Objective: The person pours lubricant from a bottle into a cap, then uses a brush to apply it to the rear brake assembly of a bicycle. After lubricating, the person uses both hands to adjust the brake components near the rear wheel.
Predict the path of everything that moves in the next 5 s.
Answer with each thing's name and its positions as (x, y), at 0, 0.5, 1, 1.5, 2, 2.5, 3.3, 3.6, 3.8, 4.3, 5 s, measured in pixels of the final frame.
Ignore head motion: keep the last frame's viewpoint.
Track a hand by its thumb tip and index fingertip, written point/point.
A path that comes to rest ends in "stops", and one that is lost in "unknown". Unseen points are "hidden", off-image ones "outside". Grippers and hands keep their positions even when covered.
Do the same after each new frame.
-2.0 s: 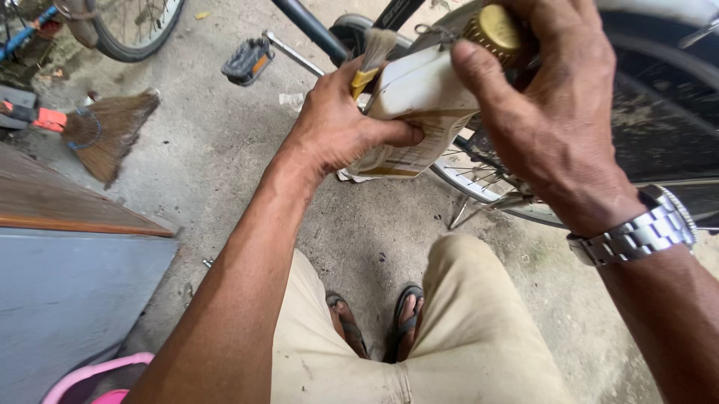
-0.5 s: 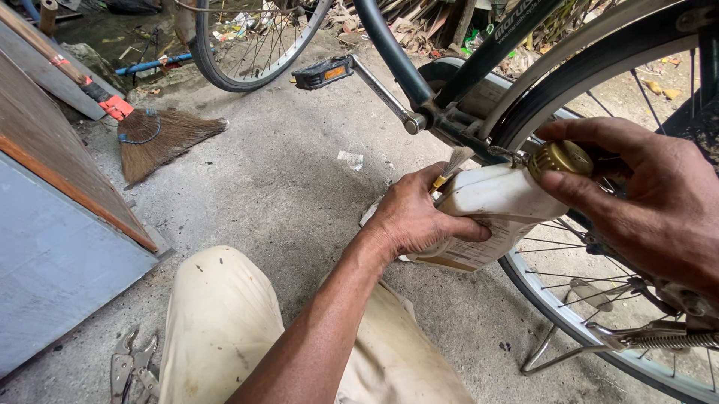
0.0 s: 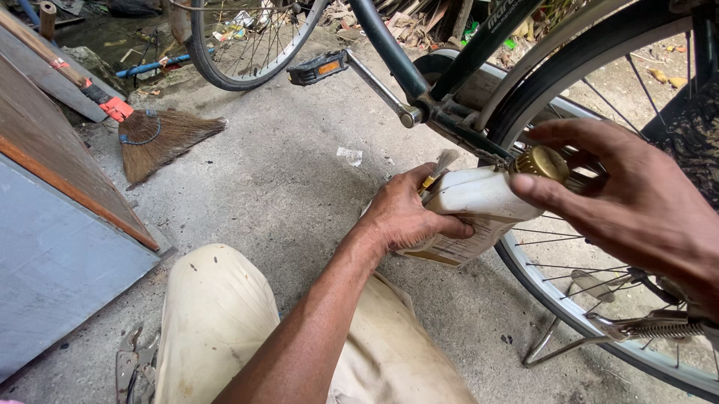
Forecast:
white plastic oil bottle: (472, 213) (472, 217) (473, 217) (473, 214) (473, 218) (468, 222) (463, 224) (462, 228) stops
gold bottle cap: (541, 167) (549, 182) (553, 177) (606, 170) (579, 220) (558, 243) (542, 252) (538, 254) (537, 256) (534, 258) (531, 260)
yellow-handled paintbrush: (431, 180) (434, 182) (437, 182) (438, 178) (454, 184) (462, 189) (460, 193) (462, 197) (461, 200) stops
left hand: (468, 240)/(438, 172) (465, 245)/(437, 173) (467, 246)/(440, 173) (467, 238)/(441, 167) (450, 240)/(460, 176) (438, 230)/(465, 182) (437, 226)/(463, 184) (437, 225)/(465, 185) (436, 231)/(464, 188) stops
right hand: (530, 192)/(547, 145) (544, 214)/(520, 172) (547, 209)/(527, 173) (599, 187)/(611, 147) (566, 242)/(585, 207) (545, 261)/(567, 233) (526, 271)/(549, 244) (523, 272)/(546, 249) (523, 273)/(546, 249) (520, 276)/(543, 252) (516, 280)/(540, 256)

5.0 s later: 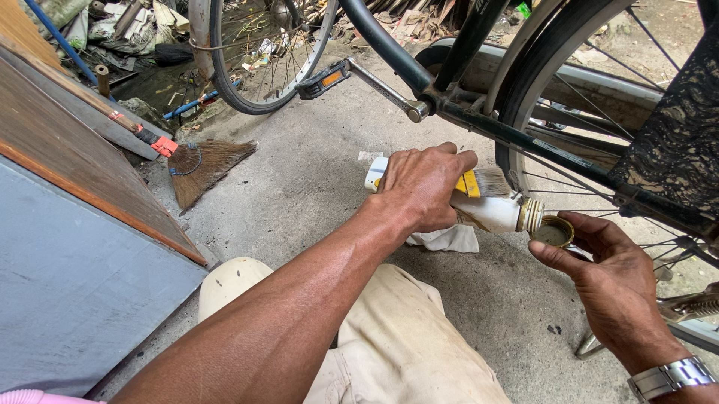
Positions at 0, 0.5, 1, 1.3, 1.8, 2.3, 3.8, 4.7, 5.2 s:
white plastic oil bottle: (464, 210) (464, 211) (464, 210) (465, 209) (467, 232) (469, 250) (468, 259) stops
gold bottle cap: (552, 232) (550, 233) (549, 232) (549, 229) (555, 222) (561, 229) (596, 142) (718, 48) (693, 64)
yellow-handled paintbrush: (467, 183) (469, 184) (467, 184) (460, 184) (442, 206) (444, 229) (496, 94) (565, 70) (543, 32)
left hand: (445, 215)/(472, 169) (445, 213)/(474, 170) (447, 215)/(475, 169) (437, 215)/(460, 175) (461, 250)/(438, 199) (445, 258)/(441, 220) (491, 94)/(482, 117) (552, 58)/(543, 63) (552, 6)/(539, 25)
right hand: (537, 254)/(563, 227) (535, 253)/(561, 226) (534, 254)/(561, 228) (534, 250)/(561, 223) (536, 242)/(560, 211) (546, 249)/(569, 222) (574, 161)/(611, 125) (674, 66)/outside (653, 81)/outside

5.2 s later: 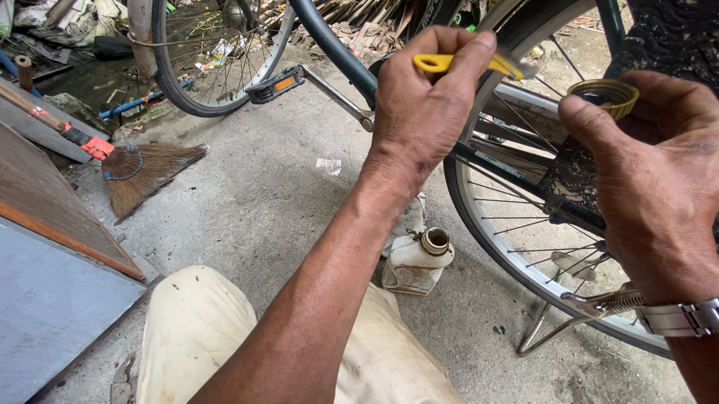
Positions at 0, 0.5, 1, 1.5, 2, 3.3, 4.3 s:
gold bottle cap: (601, 99) (662, 28) outside outside outside outside outside
yellow-handled paintbrush: (485, 63) (521, 14) outside outside outside outside outside
left hand: (491, 42)/(482, 56) outside/(477, 2) outside outside outside outside outside
right hand: (572, 111)/(636, 81) (621, 64)/(670, 21) (640, 17)/outside outside outside outside (646, 7)/outside

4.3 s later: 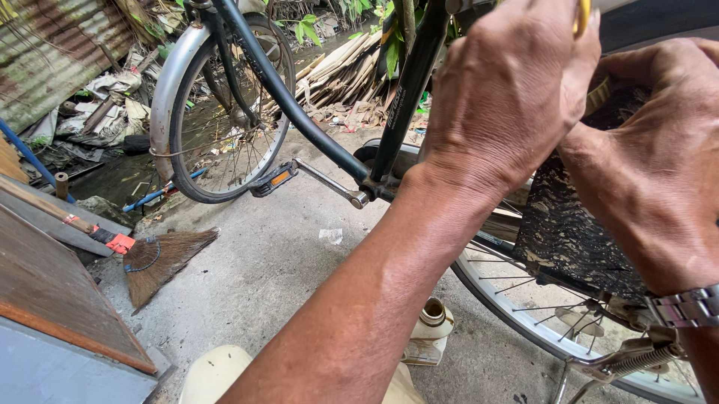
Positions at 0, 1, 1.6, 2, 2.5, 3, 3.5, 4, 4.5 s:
gold bottle cap: (597, 94) (594, 86) (572, 70) (569, 71) (565, 72) (561, 74) (573, 73) (564, 74) (588, 73)
yellow-handled paintbrush: (582, 17) (581, 11) outside outside outside outside outside outside (556, 1)
left hand: (590, 14)/(563, 16) (576, 20)/(563, 5) outside outside outside outside outside outside (561, 0)/(538, 1)
right hand: (547, 108)/(600, 88) (562, 100)/(619, 85) (550, 86)/(588, 73) (539, 94)/(588, 74) (526, 86)/(586, 75) (524, 88)/(592, 67) (520, 85)/(583, 76) (527, 99)/(585, 78) (548, 92)/(607, 55)

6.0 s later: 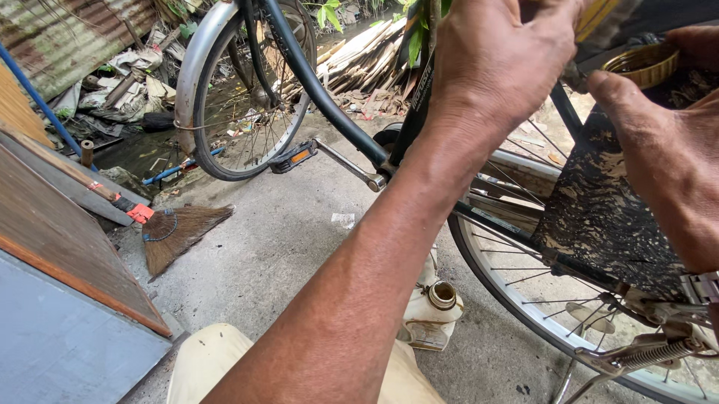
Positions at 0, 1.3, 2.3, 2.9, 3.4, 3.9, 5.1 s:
gold bottle cap: (640, 65) (633, 79) (636, 88) (641, 87) (639, 90) (635, 90) (636, 80)
yellow-handled paintbrush: (595, 16) (602, 35) (604, 13) (613, 30) (609, 28) (600, 5) outside
left hand: (570, 1)/(545, 36) outside/(605, 16) outside (628, 2)/(604, 8) outside outside outside
right hand: (598, 95)/(656, 57) (602, 91)/(678, 56) (604, 107)/(676, 65) (606, 108)/(679, 64) (606, 112)/(679, 68) (608, 115)/(672, 74) (603, 97)/(672, 69)

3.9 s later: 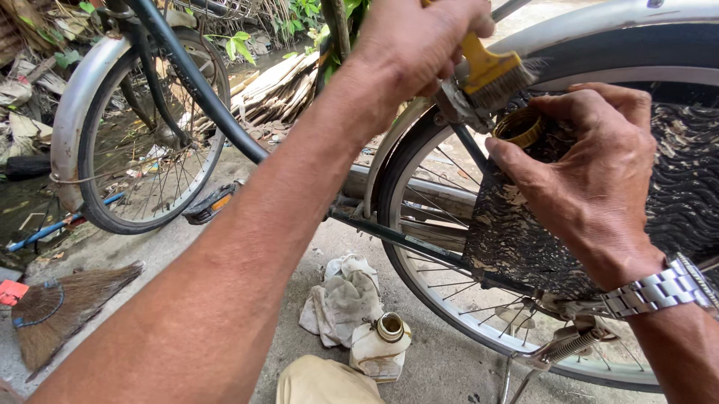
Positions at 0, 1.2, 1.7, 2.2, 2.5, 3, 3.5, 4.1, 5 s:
gold bottle cap: (518, 128) (517, 120) (515, 110) (511, 111) (493, 117) (473, 142) (467, 143) (451, 138) (459, 142)
yellow-handled paintbrush: (481, 61) (368, 28) (450, 68) (442, 189) (436, 203) (415, 212) (416, 213) (405, 212) (410, 217)
left hand: (482, 33)/(473, 39) (389, 13)/(407, 48) (475, 69)/(475, 102) (488, 99)/(477, 131) (470, 113)/(472, 138) (455, 135)/(448, 158) (448, 138)/(445, 160) (435, 133)/(439, 157) (440, 135)/(426, 162)
right hand: (502, 150)/(542, 115) (495, 136)/(541, 111) (488, 123)/(532, 100) (483, 125)/(519, 97) (478, 148)/(509, 113) (491, 55)/(505, 41) (491, 83)/(478, 70) (496, 97)/(492, 88) (495, 112)/(498, 91)

